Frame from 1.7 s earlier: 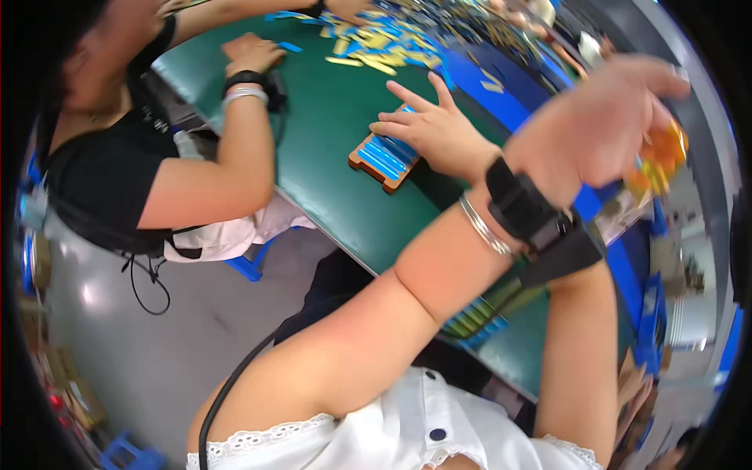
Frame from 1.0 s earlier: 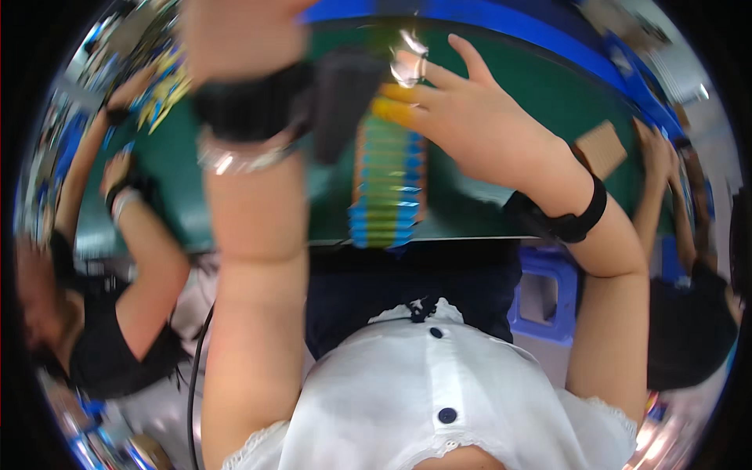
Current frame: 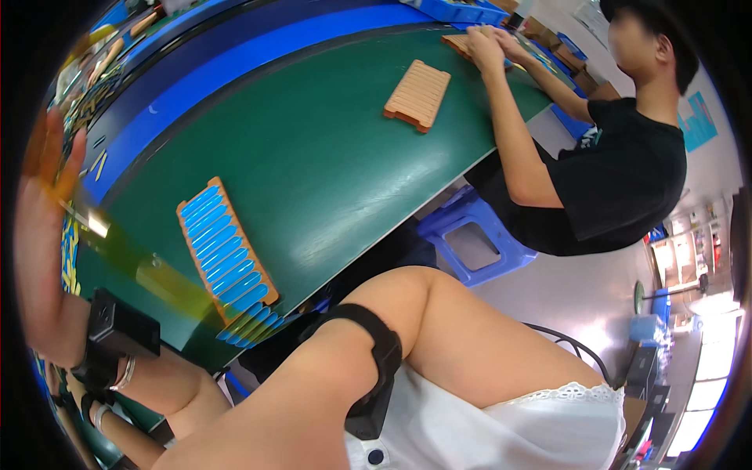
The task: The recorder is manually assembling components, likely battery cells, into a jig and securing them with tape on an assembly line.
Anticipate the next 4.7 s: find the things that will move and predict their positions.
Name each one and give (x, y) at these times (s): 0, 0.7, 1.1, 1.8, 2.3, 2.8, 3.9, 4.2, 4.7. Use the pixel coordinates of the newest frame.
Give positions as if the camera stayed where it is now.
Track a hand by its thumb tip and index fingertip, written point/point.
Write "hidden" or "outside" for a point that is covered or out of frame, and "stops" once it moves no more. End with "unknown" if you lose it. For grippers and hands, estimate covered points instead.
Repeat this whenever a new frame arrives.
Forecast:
yellow tape strip carrying blue cells: (139, 261) (169, 244) (191, 235) (201, 243) (210, 248) (206, 250) (234, 244) (238, 224) (159, 236)
orange slotted jig: (226, 253) (226, 253) (226, 253) (226, 253) (226, 253) (226, 253) (226, 253) (226, 253) (244, 264)

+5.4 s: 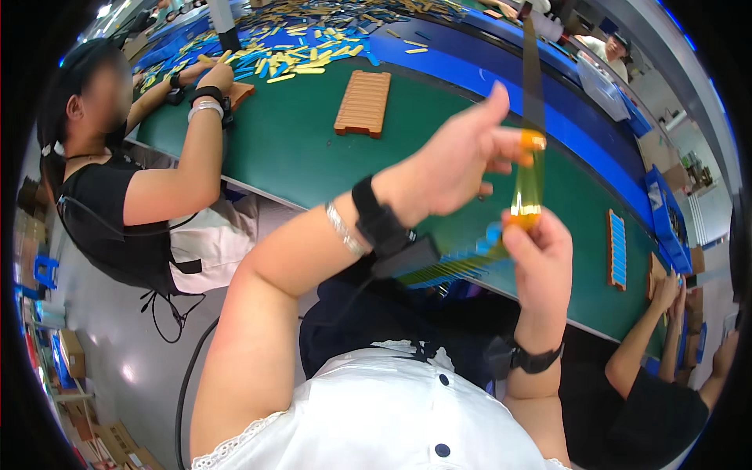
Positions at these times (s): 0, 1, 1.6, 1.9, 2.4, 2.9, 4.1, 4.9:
yellow tape strip carrying blue cells: (528, 188) (568, 199) (547, 190) (529, 199) (508, 223) (515, 213) (512, 220) (490, 216)
orange slotted jig: (617, 249) (610, 246) (501, 213) (497, 216) (481, 241) (592, 254) stops
left hand: (493, 90)/(542, 157) (571, 8)/(632, 94) (581, 14)/(632, 100) (571, 17)/(608, 82) (563, 32)/(577, 78) (539, 39)/(572, 78) (542, 50)/(563, 100) (504, 84)/(524, 130)
right hand: (500, 242)/(496, 225) (600, 274)/(639, 261) (496, 260)/(553, 214) (489, 187)/(517, 155) (462, 205)/(477, 192) (474, 295)/(486, 272) (498, 239)/(495, 250) (506, 157)/(501, 176)

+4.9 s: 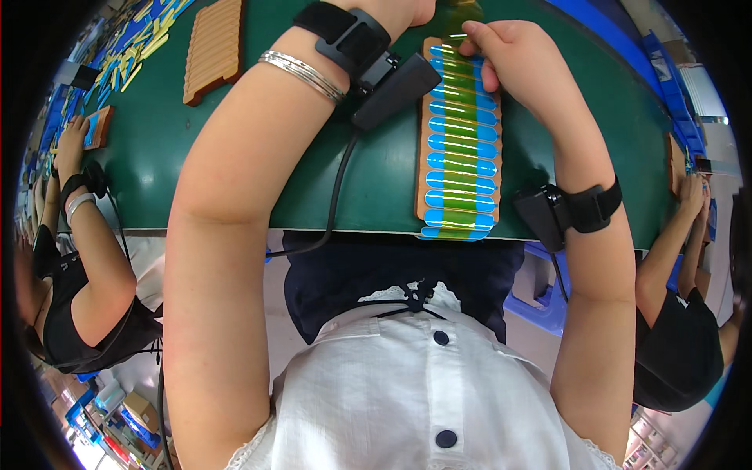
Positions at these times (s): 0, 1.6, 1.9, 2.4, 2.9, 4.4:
yellow tape strip carrying blue cells: (461, 112) (477, 83) (407, 48) (421, 41) (499, 47) (410, 40)
left hand: outside outside/(526, 10) outside outside outside outside
right hand: (464, 25)/(464, 51) (428, 207)/(451, 150) (340, 236)/(355, 181) (339, 215)/(368, 179) (355, 261)/(340, 200) outside

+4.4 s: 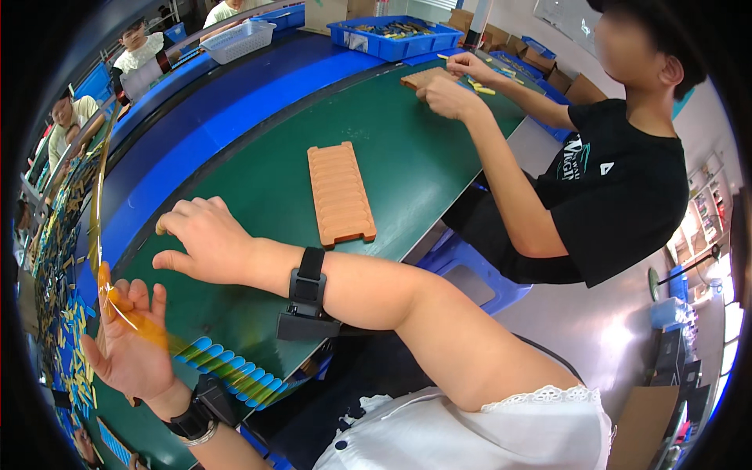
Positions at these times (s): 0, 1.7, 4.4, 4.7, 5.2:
yellow tape strip carrying blue cells: (159, 336) (160, 336) (78, 332) (81, 349) (153, 380)
orange slotted jig: (114, 443) (114, 443) (123, 411) (130, 404) (172, 374)
left hand: (82, 340)/(108, 259) (77, 335)/(87, 278) unknown
right hand: (161, 267)/(166, 235) (104, 290)/(90, 242) (119, 394)/(114, 415) (126, 385)/(123, 401) (167, 322)/(148, 332)

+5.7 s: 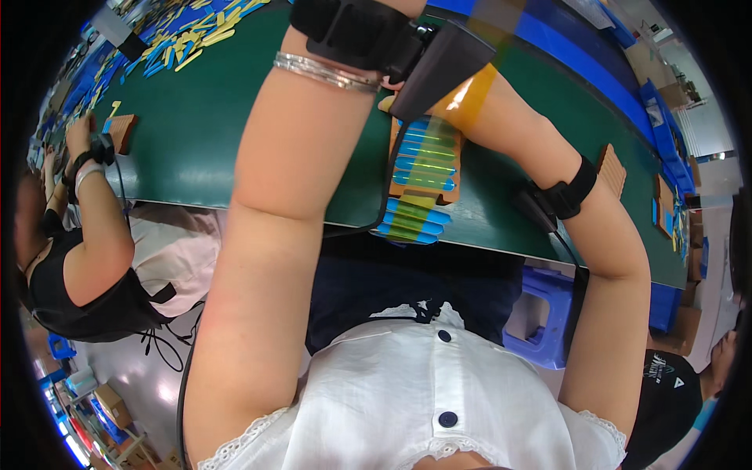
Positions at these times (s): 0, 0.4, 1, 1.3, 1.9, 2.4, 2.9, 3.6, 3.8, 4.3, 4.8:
yellow tape strip carrying blue cells: (456, 112) (437, 106) (426, 109) (426, 108) (431, 114) (432, 118) (435, 126) (427, 141) (434, 134) (402, 8) (395, 25)
orange slotted jig: (427, 147) (416, 134) (419, 135) (419, 135) (419, 135) (419, 135) (419, 135) (419, 135) (419, 135) (437, 134) (257, 43)
right hand: (427, 110)/(394, 106) (448, 106)/(408, 94) (420, 231)/(426, 198) (417, 234)/(423, 202) (422, 233)/(423, 203) (424, 235)/(427, 205) (427, 201)/(435, 189) (435, 95)/(439, 123) (442, 66)/(444, 93) (444, 154)/(455, 159) (396, 17)/(355, 35)

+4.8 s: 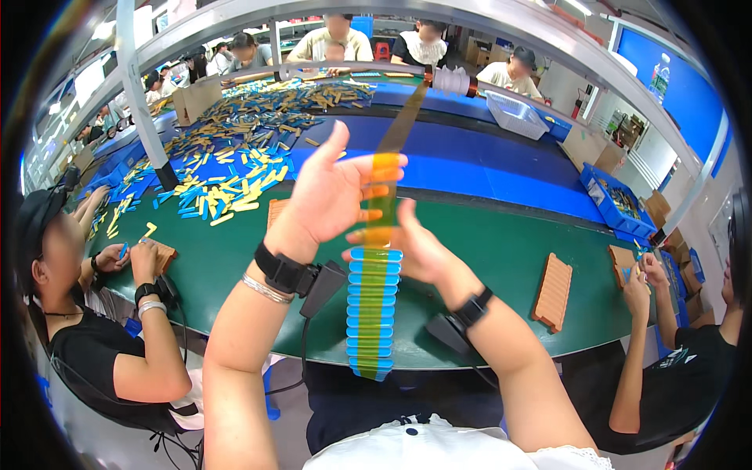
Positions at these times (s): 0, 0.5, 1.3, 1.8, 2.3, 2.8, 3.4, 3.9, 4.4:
yellow tape strip carrying blue cells: (380, 229) (486, 357) (502, 265) (482, 265) (480, 276) (474, 277) stops
left hand: (337, 123)/(407, 163) (461, 303)/(501, 317) (474, 91)/(536, 132) (487, 125)/(519, 145) (500, 142)/(514, 145) (494, 140)/(508, 138) (491, 138)/(499, 128) (492, 142)/(509, 136) (485, 124)/(514, 150)
right hand: (379, 217)/(354, 228) (464, 419)/(457, 407) (496, 339)/(501, 290) (492, 320)/(492, 309) (494, 317)/(493, 310) (494, 316)/(493, 310) (494, 319)/(495, 311) stops

